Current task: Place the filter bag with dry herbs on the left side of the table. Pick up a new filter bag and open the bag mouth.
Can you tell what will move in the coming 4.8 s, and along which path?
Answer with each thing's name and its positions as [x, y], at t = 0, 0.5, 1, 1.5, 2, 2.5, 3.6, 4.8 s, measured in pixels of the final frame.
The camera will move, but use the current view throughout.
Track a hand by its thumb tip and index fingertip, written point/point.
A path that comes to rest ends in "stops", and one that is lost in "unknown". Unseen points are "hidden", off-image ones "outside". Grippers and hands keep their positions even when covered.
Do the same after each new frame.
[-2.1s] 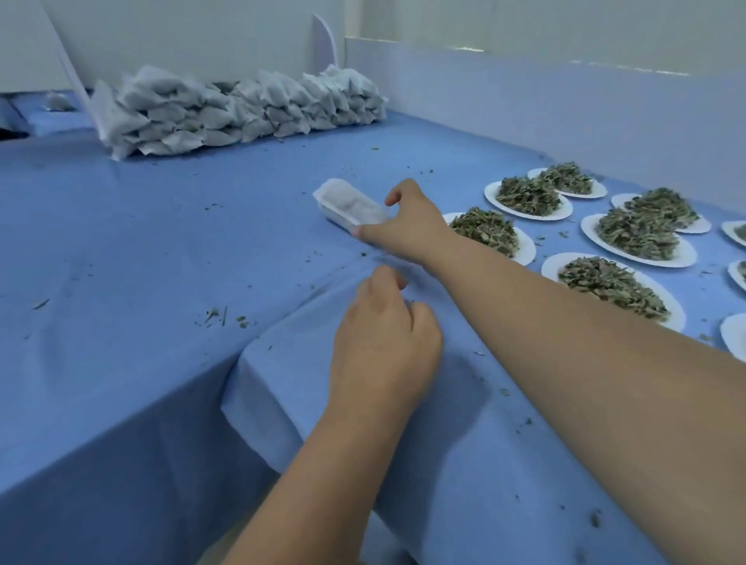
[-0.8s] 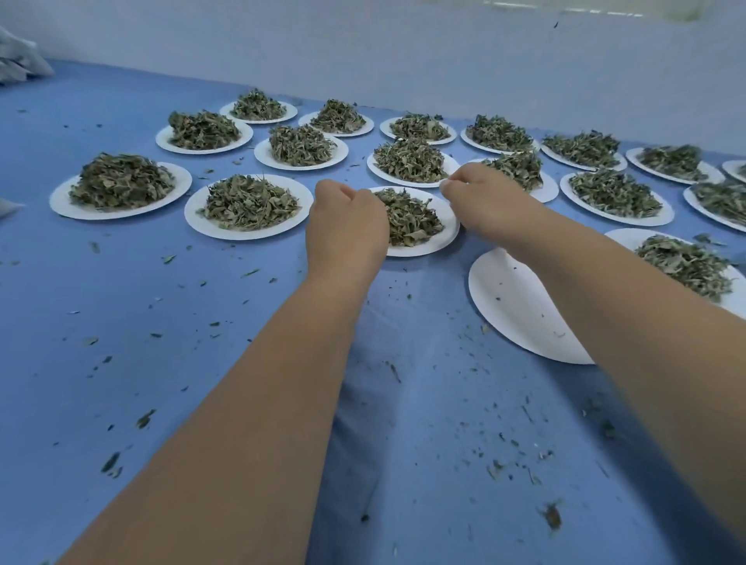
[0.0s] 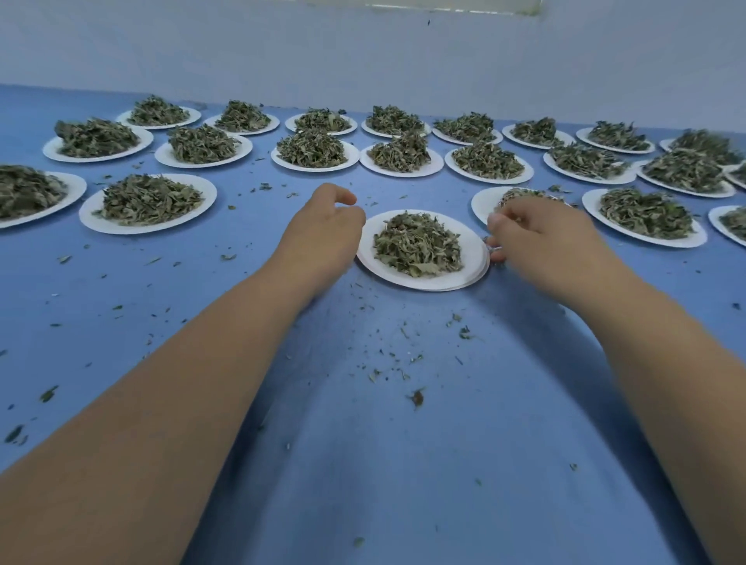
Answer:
white paper plate of herbs: [422, 249] [417, 258] [418, 260] [427, 290] stops
white drawstring filter bag: hidden hidden hidden hidden hidden hidden [459, 140] [357, 222]
bunch of dried herbs: [417, 243] [415, 252] [415, 254] [422, 283] stops
left hand: [355, 214]/[360, 203] [337, 209]/[349, 199] [374, 209]/[382, 205] [382, 209]/[380, 195] [426, 188]/[432, 176] outside [447, 116]/[460, 140] [387, 262]/[391, 185]
right hand: [493, 212]/[492, 238] [500, 214]/[492, 231] [510, 254]/[489, 256] [518, 240]/[500, 242] [561, 230]/[539, 232] outside [484, 213]/[467, 197] [381, 244]/[376, 240]

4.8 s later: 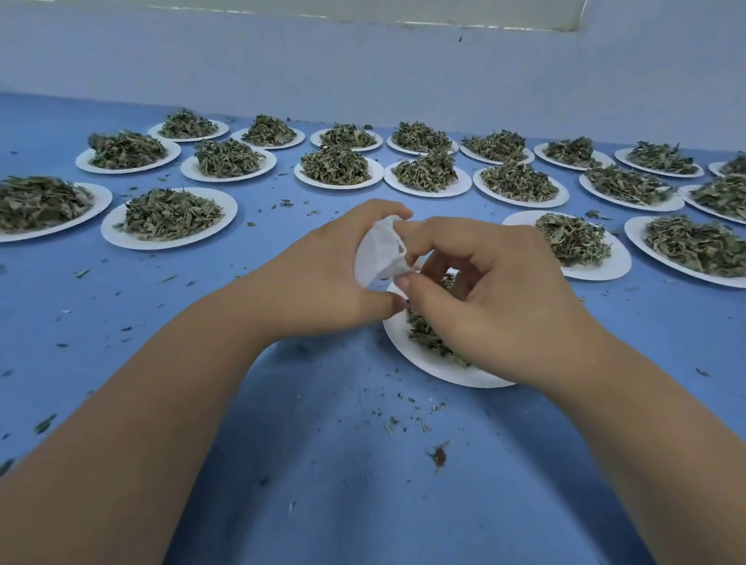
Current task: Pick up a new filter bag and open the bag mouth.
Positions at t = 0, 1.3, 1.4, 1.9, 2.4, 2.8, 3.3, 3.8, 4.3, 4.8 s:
white drawstring filter bag: [380, 253] [328, 228] [320, 246] [294, 303] [312, 272] [313, 253] [360, 242] [362, 275] [357, 270] [378, 271]
left hand: [410, 297]/[418, 212] [356, 250]/[363, 204] [351, 248]/[373, 200] [405, 215]/[401, 207] [388, 238]/[390, 213] [381, 239]/[380, 195] [365, 269]/[397, 231] [371, 318]/[390, 282] [382, 315]/[369, 289] [383, 300]/[404, 255]
right hand: [406, 278]/[400, 275] [381, 272]/[359, 260] [375, 273]/[354, 262] [346, 312]/[322, 291] [342, 336]/[313, 324] [306, 370]/[292, 367] [415, 260]/[379, 222] [402, 275]/[392, 269] [392, 311]/[354, 290] [363, 326]/[373, 315]

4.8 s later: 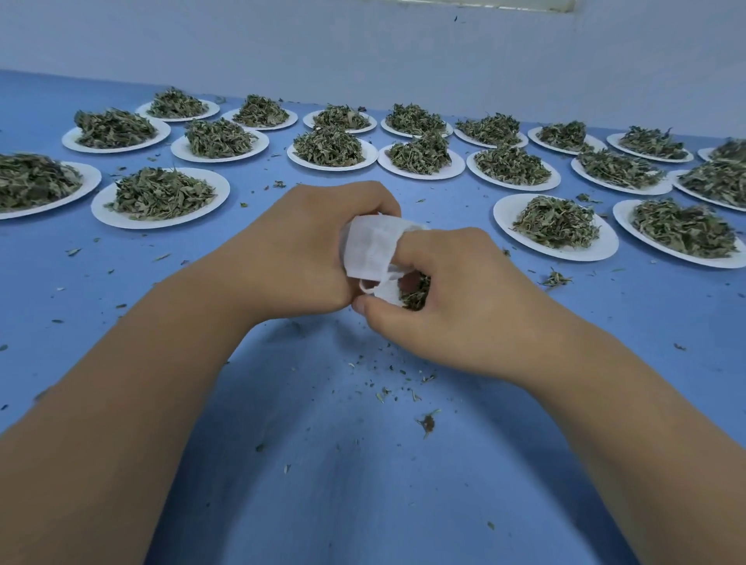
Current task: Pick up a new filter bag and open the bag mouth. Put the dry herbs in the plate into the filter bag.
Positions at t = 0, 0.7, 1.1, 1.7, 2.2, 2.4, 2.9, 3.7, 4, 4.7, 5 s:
white drawstring filter bag: [371, 247] [367, 229] [372, 240] [376, 223] [408, 248] [418, 251] [415, 246] [425, 253] [419, 255] [424, 257] [417, 252]
bunch of dried herbs: [416, 291] [416, 291] [448, 296] [461, 255] [453, 276] [457, 277] [450, 266] [463, 237] [452, 256] stops
left hand: [375, 276]/[396, 232] [357, 242]/[371, 219] [364, 255]/[373, 234] [349, 231]/[371, 210] [382, 258]/[408, 232] [396, 270]/[413, 244] [415, 264]/[412, 244] [412, 267]/[413, 251] [416, 270]/[420, 254] [416, 273]/[417, 257] [418, 263]/[412, 253]
right hand: [356, 299]/[365, 288] [426, 251]/[388, 232] [434, 295]/[421, 266] [482, 232]/[476, 223] [453, 246]/[445, 236] [454, 247]/[453, 230] [448, 282]/[427, 234] [450, 254]/[472, 218] [440, 261]/[437, 254] [444, 261]/[455, 229] [467, 283]/[434, 231]

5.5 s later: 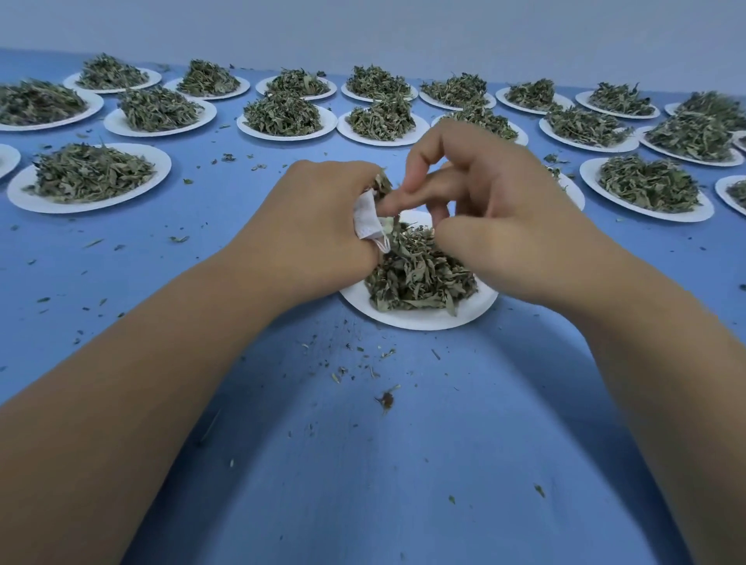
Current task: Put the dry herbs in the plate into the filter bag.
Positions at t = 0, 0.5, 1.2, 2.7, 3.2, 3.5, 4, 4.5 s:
white drawstring filter bag: [367, 219] [375, 222] [370, 217] [366, 218] [343, 194] [359, 202] [358, 198] [356, 206]
left hand: [369, 228]/[361, 218] [383, 232]/[397, 219] [398, 235]/[406, 173] [382, 239]/[417, 157] [358, 224]/[347, 204] [378, 233]/[370, 201] [434, 236]/[401, 67] [361, 234]/[405, 177]
right hand: [446, 234]/[413, 194] [394, 221]/[389, 182] [401, 201]/[390, 203] [385, 251]/[385, 268] [380, 213]/[367, 208] [389, 250]/[376, 249] [379, 216]/[390, 257] [389, 231]/[384, 245]

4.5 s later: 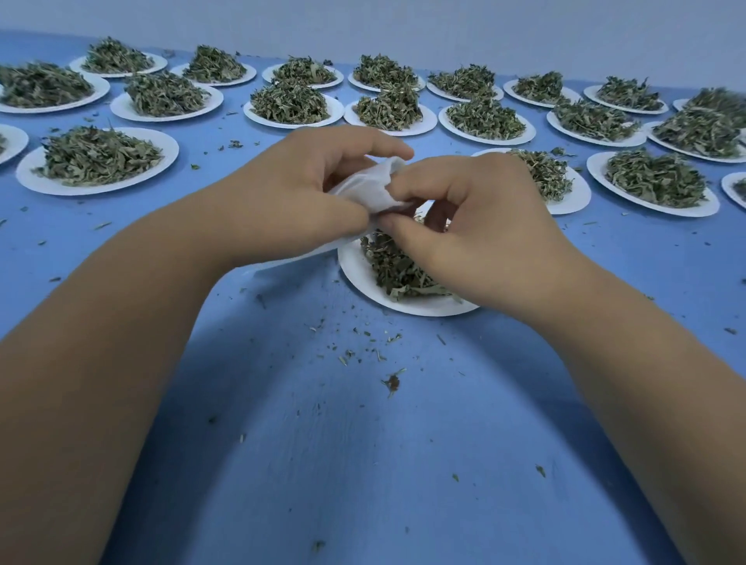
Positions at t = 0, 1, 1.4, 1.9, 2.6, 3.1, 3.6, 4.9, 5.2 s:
white drawstring filter bag: [366, 191] [356, 193] [374, 205] [391, 208] [387, 210] [386, 206] [376, 193] [367, 188] [393, 214]
bunch of dried herbs: [399, 266] [411, 254] [422, 215] [426, 205] [415, 268] stops
left hand: [371, 219]/[415, 164] [337, 211]/[359, 181] [337, 217]/[362, 177] [366, 228]/[369, 209] [393, 227]/[367, 215] [402, 223]/[373, 214] [391, 213]/[388, 196] [379, 203]/[349, 200] [390, 225]/[372, 220]
right hand: [398, 217]/[393, 231] [425, 270]/[396, 234] [432, 218]/[415, 187] [414, 219]/[426, 193] [406, 219]/[390, 205] [407, 205]/[396, 194] [408, 220]/[367, 229] [407, 193]/[405, 190] [397, 221]/[401, 207]

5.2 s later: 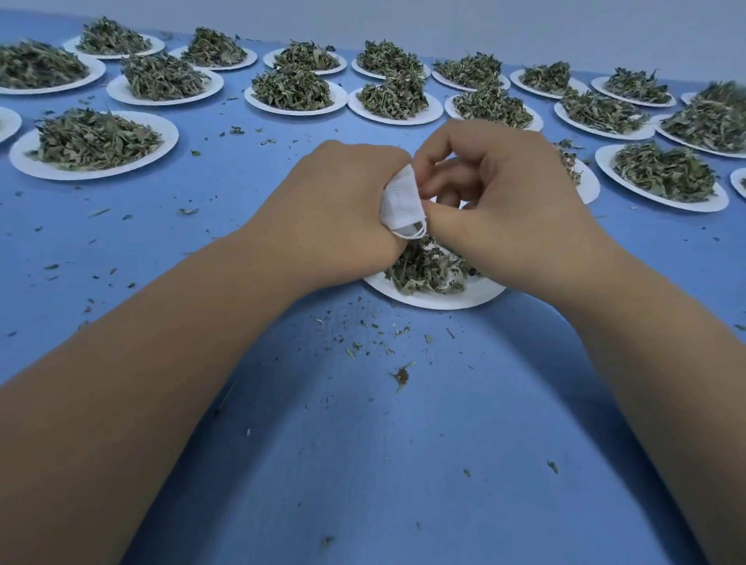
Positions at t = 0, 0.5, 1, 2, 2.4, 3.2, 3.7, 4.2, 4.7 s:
white drawstring filter bag: [402, 204] [378, 175] [391, 196] [389, 174] [347, 136] [355, 166] [351, 176] [363, 188] [377, 195]
bunch of dried herbs: [428, 267] [428, 267] [428, 267] [428, 267] [428, 267] [403, 242] [413, 238] [450, 190] [445, 192]
left hand: [398, 215]/[381, 209] [403, 187]/[372, 189] [408, 208]/[415, 185] [396, 206]/[380, 186] [358, 176]/[340, 144] [342, 193]/[338, 175] [327, 195]/[331, 174] [341, 203]/[341, 189] [334, 204]/[350, 186]
right hand: [408, 211]/[412, 196] [436, 198]/[388, 172] [419, 246]/[374, 234] [415, 224]/[378, 198] [444, 179]/[419, 160] [380, 266]/[373, 220] [398, 265]/[397, 206] [421, 193]/[429, 185] [402, 217]/[436, 170]

